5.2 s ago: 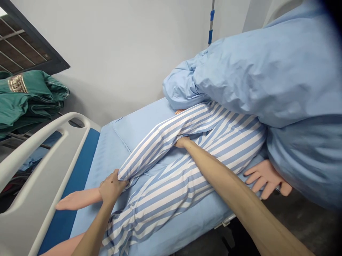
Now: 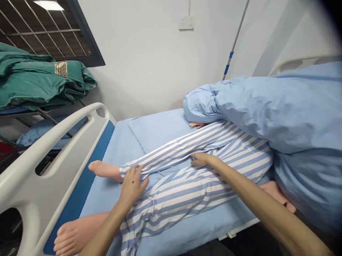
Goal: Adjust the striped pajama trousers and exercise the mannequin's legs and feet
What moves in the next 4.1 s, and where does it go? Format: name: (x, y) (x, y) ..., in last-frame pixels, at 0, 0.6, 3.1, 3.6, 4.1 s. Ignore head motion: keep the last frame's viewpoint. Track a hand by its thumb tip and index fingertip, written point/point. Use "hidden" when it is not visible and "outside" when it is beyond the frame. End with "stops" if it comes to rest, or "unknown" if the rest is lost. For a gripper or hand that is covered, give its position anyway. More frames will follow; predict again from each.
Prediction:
mannequin's left leg in striped pajamas: (179, 195) (183, 192) (188, 188) (188, 176) (202, 161)
left hand: (144, 177)/(143, 167) (133, 225)/(142, 199) (140, 224)/(149, 201) (143, 218)/(148, 200) (168, 203)/(165, 183)
right hand: (193, 165)/(190, 157) (208, 177)/(203, 170) unknown

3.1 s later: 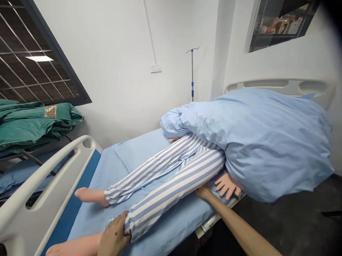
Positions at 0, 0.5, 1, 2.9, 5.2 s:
mannequin's left leg in striped pajamas: (167, 196) (166, 185) (172, 169) (164, 188) (166, 197)
left hand: (122, 233)/(130, 212) (124, 226)/(130, 211) (144, 207)/(143, 191) (118, 228)/(125, 203) (121, 236)/(129, 212)

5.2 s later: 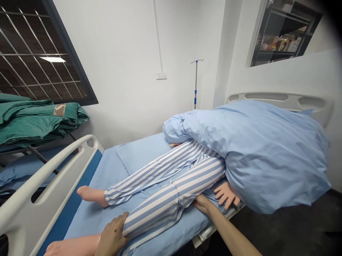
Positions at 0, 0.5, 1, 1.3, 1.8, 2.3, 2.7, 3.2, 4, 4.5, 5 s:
mannequin's left leg in striped pajamas: (165, 202) (169, 184) (177, 171) (183, 166) (180, 171) (171, 186) (165, 203) (165, 207) (165, 208) (166, 206) (166, 204)
left hand: (119, 238)/(128, 214) (132, 225)/(137, 202) (155, 207)/(156, 190) (165, 202)/(164, 187) (162, 205)/(163, 192) (141, 220)/(145, 201) (120, 242)/(129, 219) stops
right hand: (189, 195)/(187, 188) (192, 186)/(192, 182) unknown

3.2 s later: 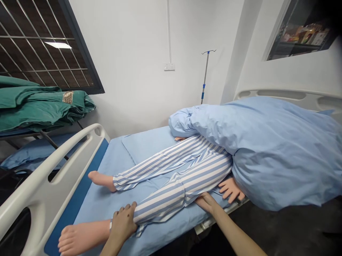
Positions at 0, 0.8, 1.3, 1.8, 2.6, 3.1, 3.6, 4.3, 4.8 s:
mannequin's left leg in striped pajamas: (171, 196) (171, 197) (172, 196) (172, 194) (175, 171) (180, 161) (189, 154) (186, 157) (176, 172)
left hand: (129, 222)/(135, 205) (129, 222)/(135, 206) (128, 223)/(135, 206) (129, 223)/(135, 205) (143, 204)/(146, 190) (158, 190)/(156, 175) (174, 184)/(168, 170) (166, 188)/(164, 172) (143, 205)/(148, 186)

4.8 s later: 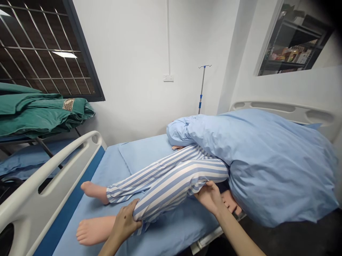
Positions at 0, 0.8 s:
mannequin's left leg in striped pajamas: (171, 183) (162, 206)
left hand: (136, 220)/(142, 199) (111, 244)/(123, 221)
right hand: (205, 184)/(203, 178) (194, 202)/(193, 198)

